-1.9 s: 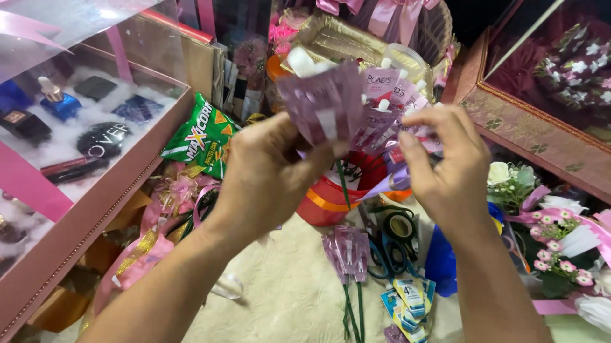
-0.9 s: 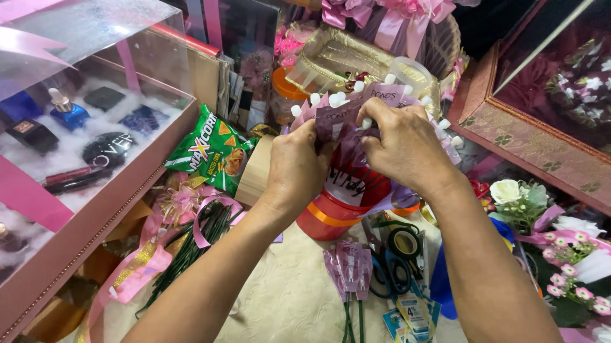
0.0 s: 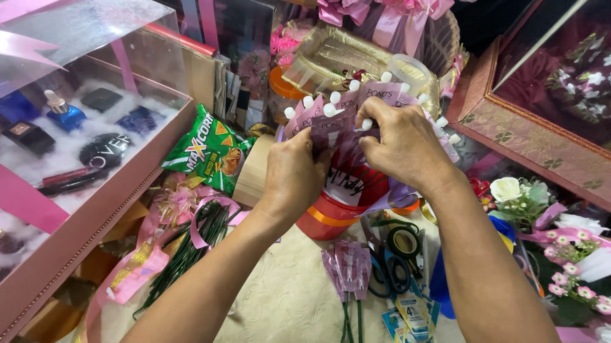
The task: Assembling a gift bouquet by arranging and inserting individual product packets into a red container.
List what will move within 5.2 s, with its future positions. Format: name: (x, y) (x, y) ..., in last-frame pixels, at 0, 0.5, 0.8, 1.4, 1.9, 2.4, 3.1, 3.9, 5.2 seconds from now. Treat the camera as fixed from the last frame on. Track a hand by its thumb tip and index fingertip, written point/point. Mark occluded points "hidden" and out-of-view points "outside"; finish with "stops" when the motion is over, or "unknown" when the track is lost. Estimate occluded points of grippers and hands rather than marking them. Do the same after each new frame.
purple Pond's sachet on green stem: (330, 131) (328, 130) (330, 132) (330, 134) (331, 133) (331, 138) (331, 141) (331, 139) (329, 146)
left hand: (326, 152)/(323, 149) (324, 150)/(322, 149) (325, 150)/(321, 151) (323, 152)/(317, 156) (325, 149)/(324, 149) (324, 148)/(322, 151) (324, 155)/(320, 154) (330, 146)/(327, 133) (302, 200)/(303, 191)
right hand: (364, 145)/(362, 128) (364, 145)/(361, 129) (367, 143)/(360, 130) (368, 143)/(358, 126) (367, 144)/(360, 128) (368, 144)/(360, 129) (369, 144)/(361, 130) (370, 142)/(363, 127) (394, 202)/(389, 173)

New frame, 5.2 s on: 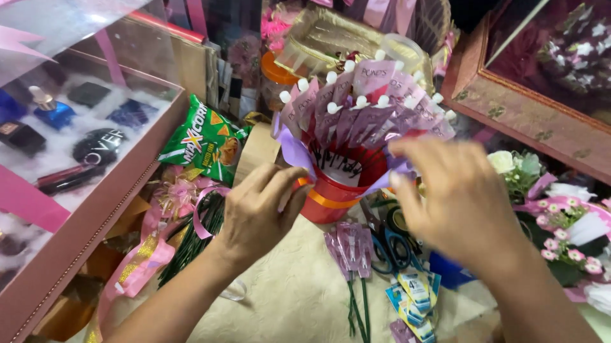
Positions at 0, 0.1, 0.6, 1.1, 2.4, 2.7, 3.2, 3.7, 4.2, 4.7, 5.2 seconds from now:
purple Pond's sachet on green stem: (350, 250) (350, 250) (350, 250) (360, 271) (441, 218) (494, 192) (591, 189) (518, 132) (500, 126) (515, 136) (463, 130)
left hand: (304, 184)/(305, 174) (316, 204)/(318, 193) (334, 262)/(332, 260) (363, 309)/(355, 308) (402, 256)/(386, 255) (388, 172)/(392, 171) (386, 112)/(376, 117) (388, 100)/(384, 103) (381, 103)/(387, 104) (402, 100)/(415, 90) (394, 111)/(406, 98)
right hand: (395, 180)/(389, 152) (389, 239)/(387, 214) (355, 290)/(361, 289) (361, 329)/(363, 326) (431, 235)/(411, 218) (464, 200)/(448, 197) (528, 190)/(512, 176) (478, 135)/(467, 131) (467, 129)/(443, 132) (479, 147)/(474, 134) (437, 138)/(431, 133)

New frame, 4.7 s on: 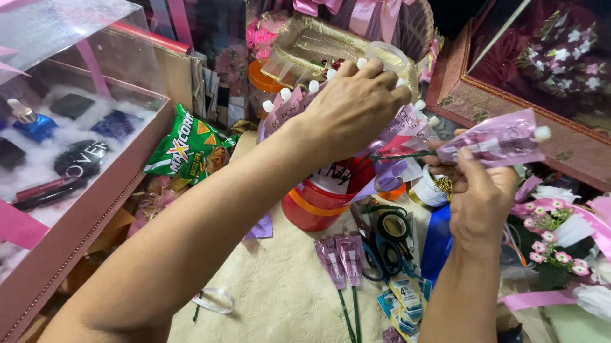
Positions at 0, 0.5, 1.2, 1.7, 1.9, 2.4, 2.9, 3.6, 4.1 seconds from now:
purple Pond's sachet on green stem: (495, 141) (443, 134) (400, 135) (399, 135) (399, 135) (495, 138) (307, 287) (298, 282) (298, 282)
purple Pond's sachet on green stem: (350, 258) (350, 258) (350, 258) (350, 258) (350, 258) (350, 258) (350, 258) (350, 258) (368, 260)
left hand: (384, 106)/(397, 97) (379, 118)/(389, 104) (373, 113)/(386, 110) (372, 108)/(383, 113) (373, 108)/(383, 114) (383, 112)/(401, 97) (366, 176)/(397, 157) (324, 279)/(305, 283) (344, 300)/(329, 295)
right hand: (461, 152)/(456, 139) (421, 144)/(415, 139) (388, 152)/(391, 158) (387, 150)/(388, 155) (389, 151)/(390, 155) (470, 145)/(481, 135) (315, 283)/(313, 276) (378, 295)/(377, 296) (367, 282)/(363, 280)

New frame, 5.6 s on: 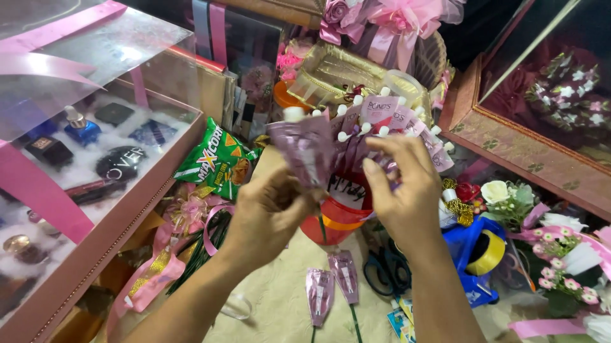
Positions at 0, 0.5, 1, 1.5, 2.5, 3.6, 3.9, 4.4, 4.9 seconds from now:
purple Pond's sachet on green stem: (305, 151) (272, 121) (314, 136) (314, 142) (318, 147) (324, 159) (324, 155) (322, 159) (322, 160)
left hand: (321, 197)/(324, 182) (299, 146)/(291, 148) (316, 157)/(309, 150) (323, 160)/(310, 156) (322, 165)/(312, 165) (320, 177)/(317, 175) (323, 168)/(318, 163) (321, 169)/(314, 166) (314, 180)/(312, 171)
right hand: (370, 161)/(365, 145) (346, 149)/(337, 137) (349, 150)/(341, 150) (347, 150)/(341, 149) (344, 152)/(341, 148) (348, 149)/(334, 134) (347, 148)/(336, 135) (344, 149)/(331, 134) (342, 150)/(331, 137)

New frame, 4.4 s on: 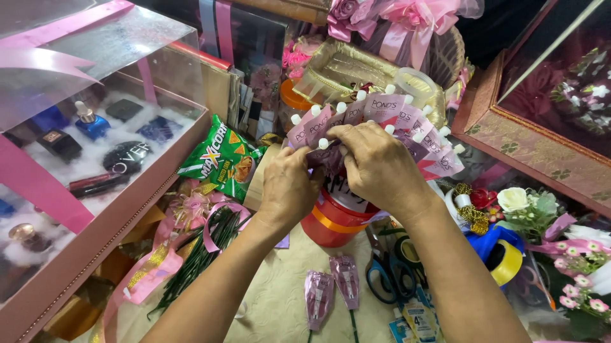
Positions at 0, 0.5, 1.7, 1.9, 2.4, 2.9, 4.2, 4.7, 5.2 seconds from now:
purple Pond's sachet on green stem: (318, 297) (318, 297) (318, 297) (318, 297) (318, 297) (318, 297) (311, 301) (311, 272) (328, 256)
purple Pond's sachet on green stem: (345, 280) (345, 280) (345, 280) (345, 280) (345, 280) (345, 280) (350, 282) (353, 285) (363, 273)
left hand: (321, 169)/(315, 166) (315, 180)/(312, 171) (320, 175)/(313, 171) (321, 169)/(314, 170) (325, 163)/(313, 167) (323, 169)/(312, 163) (284, 324)/(280, 324) (294, 304)/(289, 305) (317, 292)/(314, 288)
right hand: (342, 149)/(329, 133) (341, 150)/(329, 137) (343, 151)/(328, 123) (344, 150)/(329, 119) (381, 272)/(369, 255) outside (365, 325)/(368, 324) (358, 327)/(372, 330) (377, 329)/(382, 330)

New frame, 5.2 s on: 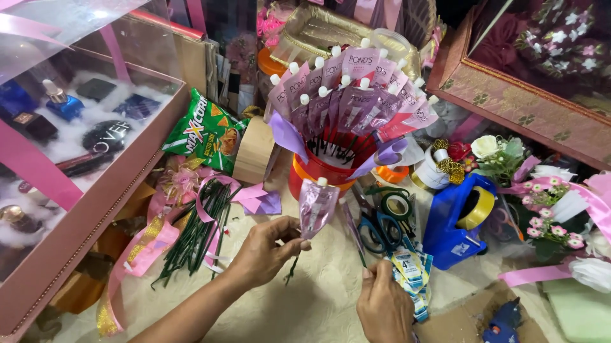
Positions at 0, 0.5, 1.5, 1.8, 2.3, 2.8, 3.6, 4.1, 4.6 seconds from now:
purple Pond's sachet on green stem: (316, 208) (317, 191) (320, 237) (320, 227) stops
purple Pond's sachet on green stem: (350, 225) (358, 222) (443, 199) (406, 185) (468, 141) (540, 137) (555, 132) (473, 94) (420, 109)
left hand: (309, 243)/(306, 240) (312, 226)/(309, 220) (306, 253)/(304, 234) (337, 245)/(336, 251) (369, 211)/(354, 216) (338, 150)/(341, 130) (400, 92)/(392, 96) (399, 85)/(381, 100) (388, 86)/(383, 102)
right hand: (367, 273)/(372, 274) (372, 271)/(375, 273) (396, 239)/(387, 237) (359, 222)/(350, 222) (423, 176)/(412, 167) (481, 161)/(494, 157) (514, 143)/(537, 130) (446, 111)/(452, 100) (400, 126)/(403, 127)

